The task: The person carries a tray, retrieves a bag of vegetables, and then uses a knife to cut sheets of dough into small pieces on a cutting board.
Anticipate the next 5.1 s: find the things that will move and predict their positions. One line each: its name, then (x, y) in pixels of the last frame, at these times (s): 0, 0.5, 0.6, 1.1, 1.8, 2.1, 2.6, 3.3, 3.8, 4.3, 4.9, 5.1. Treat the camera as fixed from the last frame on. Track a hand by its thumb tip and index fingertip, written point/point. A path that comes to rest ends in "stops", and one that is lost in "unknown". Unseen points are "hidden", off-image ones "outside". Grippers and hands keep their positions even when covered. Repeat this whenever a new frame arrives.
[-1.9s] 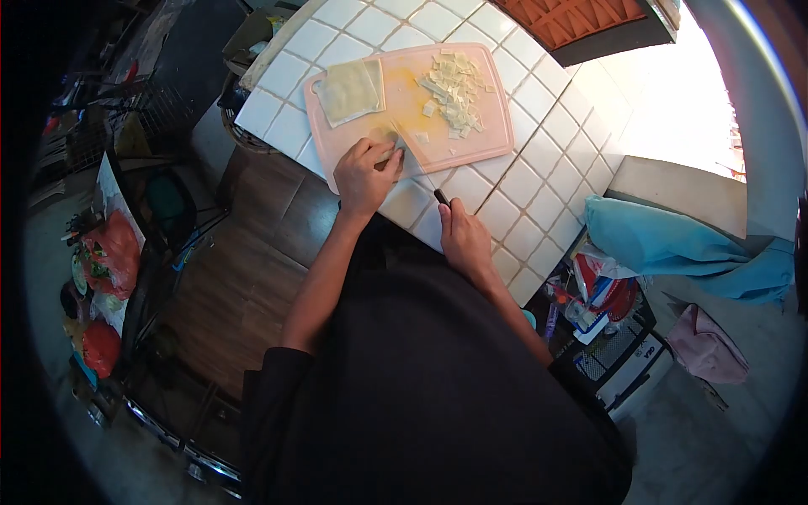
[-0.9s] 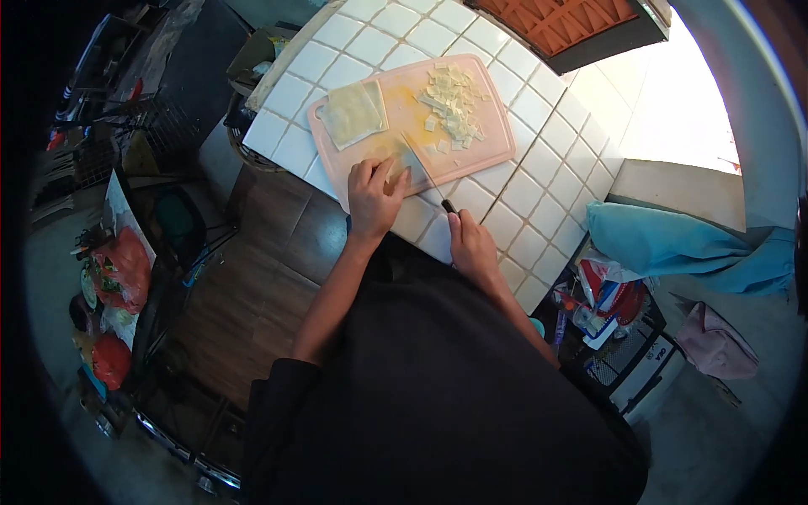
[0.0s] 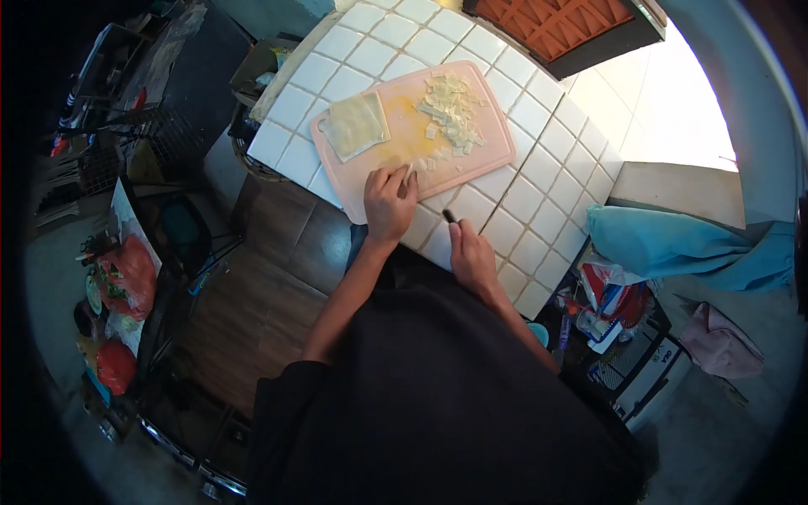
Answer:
black-handled kitchen knife: (429, 196) (430, 187) (429, 189) (460, 169) (441, 171) (437, 170) (442, 168) (447, 163) (446, 163) (461, 159) (451, 167) (440, 177)
square dough sheet: (356, 126) (356, 126) (356, 126) (356, 126) (356, 126) (356, 126) (357, 112) (356, 113) (347, 129) (391, 192) (399, 176) (397, 179)
narrow dough strip: (412, 170) (405, 171) (405, 170) (430, 153) hidden hidden hidden hidden hidden hidden hidden hidden
left hand: (413, 178)/(409, 170) (407, 182)/(402, 176) (408, 181)/(404, 174) (422, 162)/(423, 153) (372, 149)/(362, 132) (384, 147)/(374, 132) (381, 135)/(376, 132) (374, 140)/(370, 137) (320, 125)/(327, 126) (385, 183)/(367, 168) (379, 176)/(366, 158) (378, 179)/(366, 160)
right hand: (453, 224)/(459, 236) (452, 227)/(457, 239) (450, 227)/(456, 239) (474, 214)/(474, 227) (468, 205)/(471, 218) (463, 204)/(466, 218) (465, 203)/(467, 217) (468, 201)/(468, 214) (470, 201)/(468, 216) (479, 197)/(472, 214) (472, 206)/(467, 220) (461, 216)/(461, 227)

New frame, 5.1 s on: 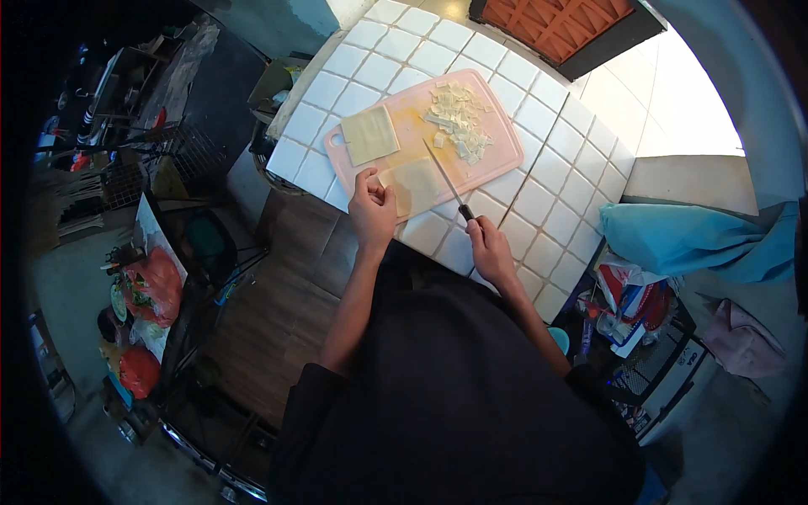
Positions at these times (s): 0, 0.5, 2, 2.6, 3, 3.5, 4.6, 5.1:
black-handled kitchen knife: (449, 184) (456, 183) (456, 178) (457, 176) (456, 176) (457, 175) (439, 191) (436, 197)
left hand: (390, 189)/(377, 171) (415, 194)/(406, 169) (421, 161)/(421, 154) (426, 158)/(421, 153) (426, 162)/(420, 158) (421, 165)/(416, 161) (421, 181)/(416, 163) (422, 182)/(416, 161)
right hand: (472, 221)/(473, 232) (473, 221)/(475, 231) (475, 217)/(475, 227) (477, 216)/(475, 225) (476, 216)/(473, 226) (477, 216)/(474, 226) (458, 227)/(463, 233) (452, 230)/(461, 236)

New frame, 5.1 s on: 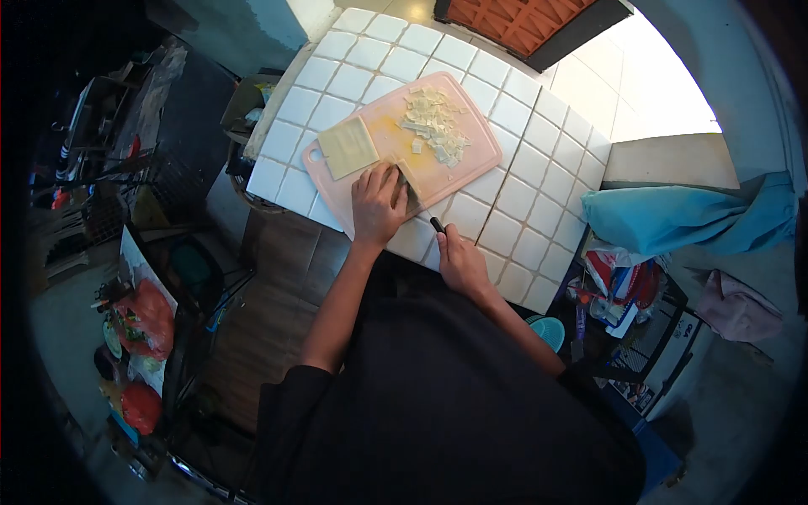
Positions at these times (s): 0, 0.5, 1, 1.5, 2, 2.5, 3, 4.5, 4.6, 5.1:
black-handled kitchen knife: (419, 203) (414, 195) (425, 210) (434, 221) (454, 185) (445, 190) (450, 192) (433, 196) (437, 201) (448, 184)
left hand: (404, 190)/(396, 170) (404, 191)/(396, 169) (403, 190)/(396, 168) (405, 188)/(398, 166) (431, 188)/(420, 168) (425, 188)/(421, 173) (425, 188)/(419, 177) (421, 198)/(418, 188) (422, 196)/(419, 187) (413, 178)/(408, 165)
right hand: (439, 234)/(448, 239) (434, 233)/(443, 238) (444, 248)/(451, 255) (456, 257)/(459, 266) (476, 223)/(477, 232) (466, 220)/(475, 225) (474, 227)/(481, 233) (459, 227)/(468, 234) (461, 228)/(471, 235) (479, 212)/(483, 223)

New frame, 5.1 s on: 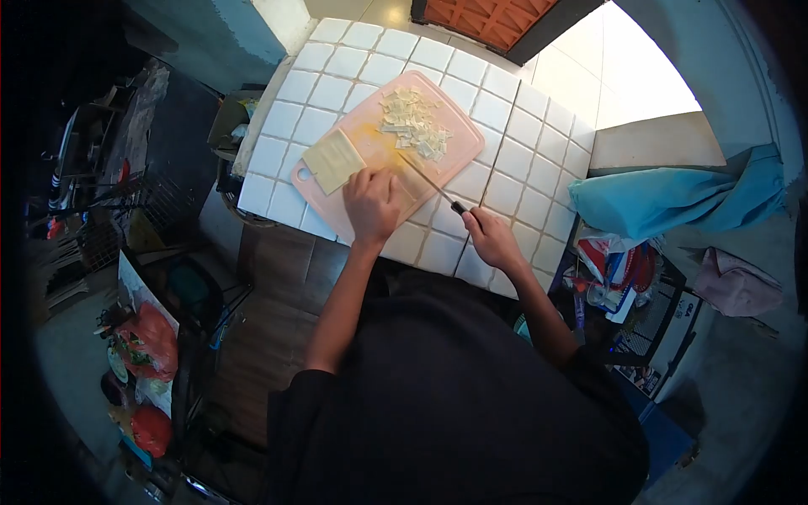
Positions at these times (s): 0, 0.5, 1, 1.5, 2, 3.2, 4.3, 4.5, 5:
black-handled kitchen knife: (434, 186) (410, 204) (408, 206) (418, 218) (430, 222) (428, 194) (420, 198) (423, 191) (425, 185)
left hand: (398, 182)/(393, 170) (397, 201)/(379, 178) (394, 203)/(379, 181) (394, 202)/(380, 177) (396, 201)/(380, 177) (403, 184)/(390, 182) (397, 191)/(392, 184) (397, 189)/(392, 182) (379, 189)/(371, 178)
right hand: (466, 211)/(471, 221) (438, 232)/(445, 240) (431, 233)/(442, 239) (439, 245)/(449, 249) (460, 250)/(469, 254) (457, 222)/(464, 229) (449, 225)/(458, 230) (454, 216)/(463, 224) (461, 207)/(467, 218)

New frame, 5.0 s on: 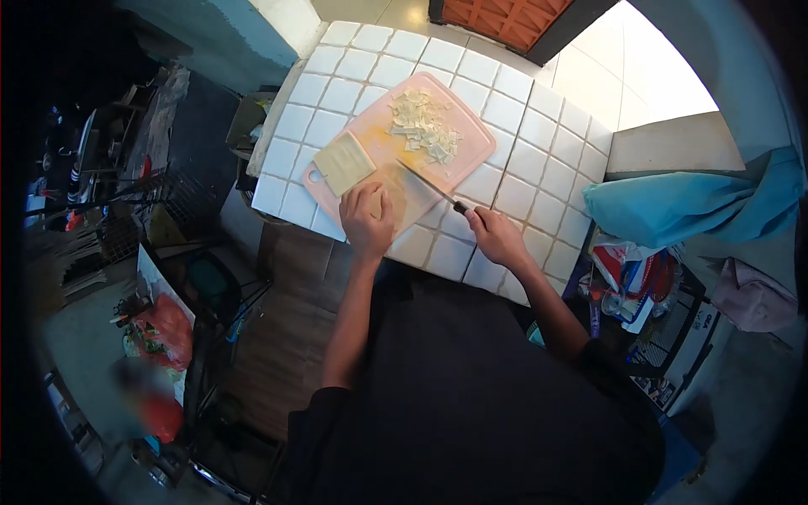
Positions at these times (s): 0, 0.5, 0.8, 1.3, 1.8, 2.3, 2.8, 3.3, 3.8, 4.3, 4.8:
black-handled kitchen knife: (434, 188) (421, 206) (418, 211) (417, 216) (432, 226) (450, 214) (447, 195) (438, 193) (440, 198) (434, 189) (452, 172)
left hand: (387, 192)/(379, 181) (410, 217)/(390, 195) (407, 215)/(390, 197) (406, 214)/(390, 196) (405, 214)/(390, 195) (395, 197)/(390, 180) (406, 187)/(399, 182) (406, 186)/(397, 181) (408, 183)/(399, 179) (410, 182)/(403, 178) (414, 167)/(409, 163)
right hand: (470, 211)/(477, 222) (455, 234)/(464, 239) (449, 238)/(460, 244) (444, 238)/(456, 244) (457, 251)/(469, 255) (483, 242)/(495, 248) (476, 225)/(486, 232) (466, 223)/(476, 231) (469, 226)/(480, 234) (459, 217)/(469, 224) (474, 207)/(481, 218)

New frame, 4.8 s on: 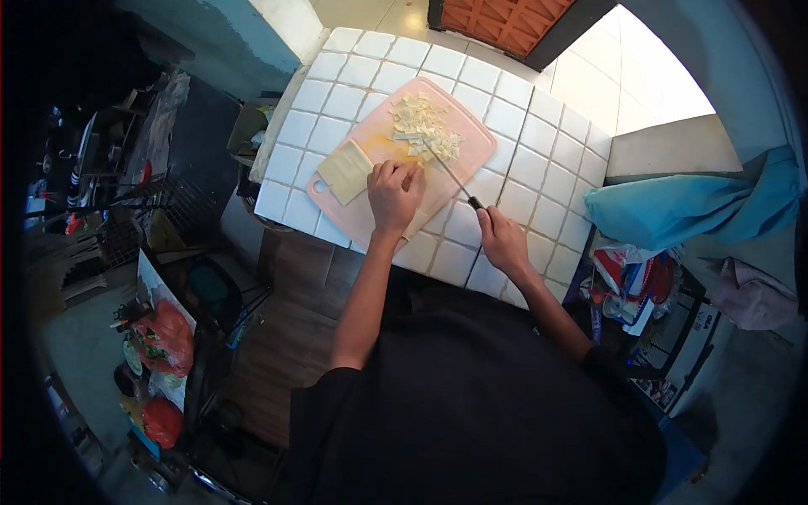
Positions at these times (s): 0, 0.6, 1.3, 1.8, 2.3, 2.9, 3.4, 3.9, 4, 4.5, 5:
black-handled kitchen knife: (454, 178) (440, 195) (450, 184) (428, 204) (423, 208) (427, 213) (454, 236) (471, 200) (471, 194) (450, 194) (445, 198)
left hand: (418, 174)/(413, 169) (391, 210)/(377, 201) (399, 180)/(393, 174) (410, 197)/(396, 178) (408, 200)/(395, 179) (406, 199)/(395, 178) (406, 197)/(400, 173) (413, 188)/(414, 165) (423, 180)/(423, 161) (420, 185)/(411, 180) (419, 182)/(410, 180)
right hand: (477, 213)/(484, 223) (469, 224)/(477, 233) (476, 218)/(480, 230) (455, 234)/(461, 243) (447, 236)/(457, 243) (449, 242)/(459, 248) (484, 268)/(492, 275) (498, 231)/(503, 240) (496, 228)/(500, 238) (478, 226)/(483, 233) (469, 227)/(477, 234)

